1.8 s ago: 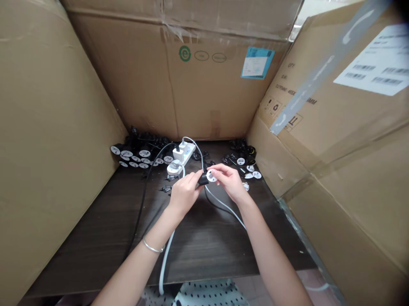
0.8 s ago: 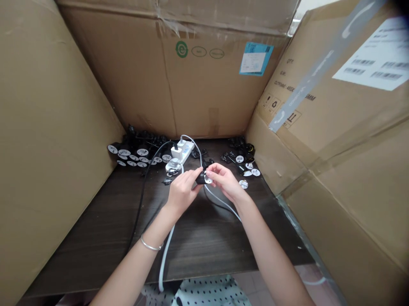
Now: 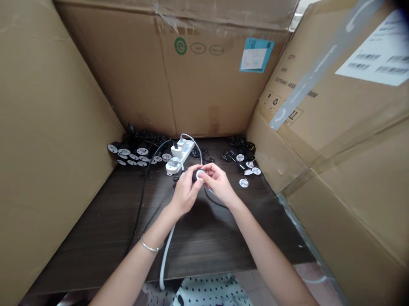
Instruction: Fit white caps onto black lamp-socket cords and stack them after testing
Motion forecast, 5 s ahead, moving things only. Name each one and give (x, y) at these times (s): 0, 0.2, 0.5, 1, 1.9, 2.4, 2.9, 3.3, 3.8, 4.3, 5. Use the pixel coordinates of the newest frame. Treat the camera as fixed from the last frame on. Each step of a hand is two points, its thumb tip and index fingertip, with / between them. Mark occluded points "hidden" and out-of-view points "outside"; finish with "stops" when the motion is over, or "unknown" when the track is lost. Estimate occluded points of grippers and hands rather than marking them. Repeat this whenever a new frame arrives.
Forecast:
round white cap: (201, 175) (199, 177) (198, 178) (198, 179) (198, 180) (199, 180) (194, 180) (193, 183) (194, 180) (195, 181) (192, 182)
left hand: (201, 179)/(201, 167) (199, 181)/(200, 168) (199, 182)/(199, 168) (199, 183)/(200, 170) (200, 183)/(202, 170) (200, 185)/(199, 170) (190, 180)/(197, 164) (190, 184)/(195, 167) (193, 179)/(189, 159) (196, 180)/(191, 166) (190, 181)/(190, 166)
right hand: (199, 174)/(201, 172) (203, 169)/(202, 172) (202, 175)/(202, 173) (201, 174)/(199, 174) (201, 175)/(203, 175) (197, 178)/(202, 178) (200, 176)/(197, 172) (197, 178)/(193, 177) (202, 181)/(197, 171) (200, 181)/(197, 166) (200, 183)/(194, 172)

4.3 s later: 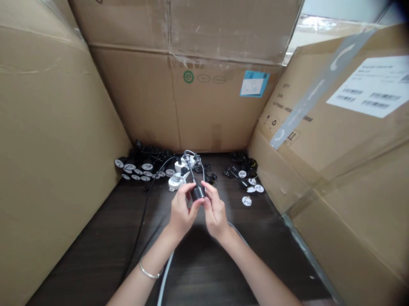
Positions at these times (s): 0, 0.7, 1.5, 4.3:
black lamp socket with cord: (197, 192) (195, 193) (199, 192) (195, 181)
round white cap: (200, 200) (197, 201) (199, 199) (197, 186)
left hand: (201, 199)/(197, 184) (195, 199)/(195, 184) (195, 196)/(199, 186) (193, 190)/(194, 178)

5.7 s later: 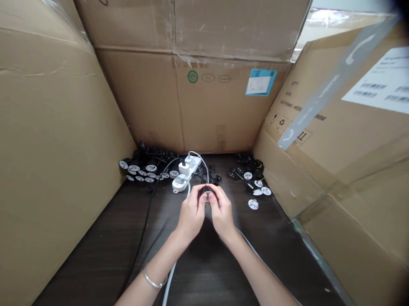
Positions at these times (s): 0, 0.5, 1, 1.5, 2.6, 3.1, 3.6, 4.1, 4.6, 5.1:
black lamp socket with cord: (205, 192) (207, 191) (207, 193) (183, 183) (148, 164) (148, 167) (181, 172) (221, 179) (215, 184) (214, 187)
round white cap: (258, 192) (258, 192) (258, 192) (258, 192) (258, 192) (258, 192) (239, 191) (215, 189) (207, 186) (209, 189)
left hand: (205, 195)/(207, 187) (205, 197)/(207, 186) (205, 196)/(208, 189) (184, 183)/(184, 174) (162, 164)/(162, 160) (164, 166)/(165, 158) (202, 176)/(206, 169) (207, 186)/(206, 177) (210, 191)/(204, 179) (213, 193)/(211, 182)
right hand: (212, 194)/(206, 186) (213, 195)/(207, 185) (212, 196)/(207, 187) (203, 204)/(209, 182) (212, 196)/(213, 183) (220, 189)/(215, 182) (245, 188)/(247, 183) (225, 177)/(227, 175) (220, 185)/(224, 178) (217, 187)/(221, 180)

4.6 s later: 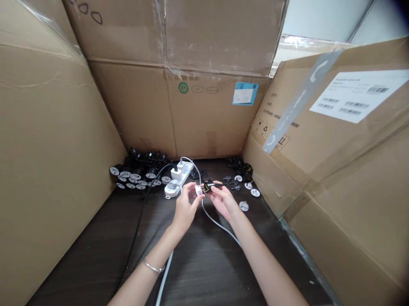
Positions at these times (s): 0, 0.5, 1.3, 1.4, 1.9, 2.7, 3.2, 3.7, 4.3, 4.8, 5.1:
black lamp socket with cord: (206, 188) (205, 190) (198, 196) (200, 194) (202, 194) (201, 192) (203, 190) (203, 191) (204, 193) (206, 195) (206, 195)
left hand: (202, 195)/(196, 184) (205, 197)/(202, 186) (204, 196)/(199, 189) (200, 194)/(200, 185) (195, 188)/(201, 179) (191, 187)/(192, 188) (191, 191)/(191, 193) (192, 188)/(192, 189) (195, 187)/(193, 189) (198, 189)/(196, 190) (197, 189)/(196, 192)
right hand: (211, 188)/(215, 182) (209, 191)/(212, 184) (204, 192)/(204, 191) (203, 190)/(201, 191) (203, 190)/(202, 189) (205, 189)/(203, 190) (208, 187)/(205, 188) (207, 188)/(204, 189) (208, 190)/(207, 190) stops

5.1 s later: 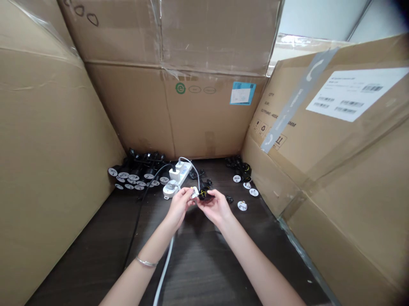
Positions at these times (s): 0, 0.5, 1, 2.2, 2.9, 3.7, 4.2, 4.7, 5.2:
left hand: (195, 189)/(193, 193) (195, 188)/(193, 193) (195, 189)/(193, 191) (200, 192)/(201, 186) (198, 193)/(197, 179) (200, 197)/(201, 181) (203, 199)/(202, 179) (200, 198)/(200, 179) (200, 198)/(200, 180)
right hand: (207, 192)/(208, 191) (207, 191)/(210, 191) (203, 192)/(202, 191) (199, 192)/(199, 185) (199, 192)/(200, 180) (204, 189)/(199, 182) stops

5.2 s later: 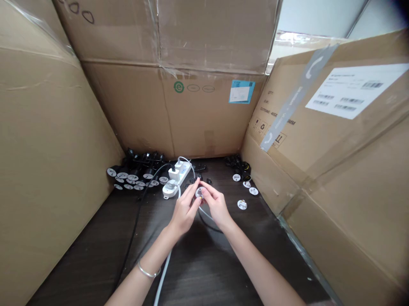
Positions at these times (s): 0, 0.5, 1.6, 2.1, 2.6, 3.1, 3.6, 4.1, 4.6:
black lamp socket with cord: (200, 192) (201, 192) (197, 192) (198, 190) (182, 184) (143, 173) (144, 176) hidden hidden
left hand: (200, 198)/(199, 179) (202, 199)/(201, 181) (194, 195)/(199, 184) (192, 194)/(194, 183) (187, 189)/(184, 177) (150, 169)/(150, 162) (163, 174)/(161, 167) (198, 175)/(208, 170) (206, 178)/(205, 176)
right hand: (202, 188)/(197, 182) (203, 189)/(199, 182) (199, 194)/(196, 183) (202, 197)/(200, 185) (202, 197)/(199, 185) (203, 196)/(200, 185) (206, 193)/(203, 183) (226, 183)/(224, 174) (235, 198)/(237, 189)

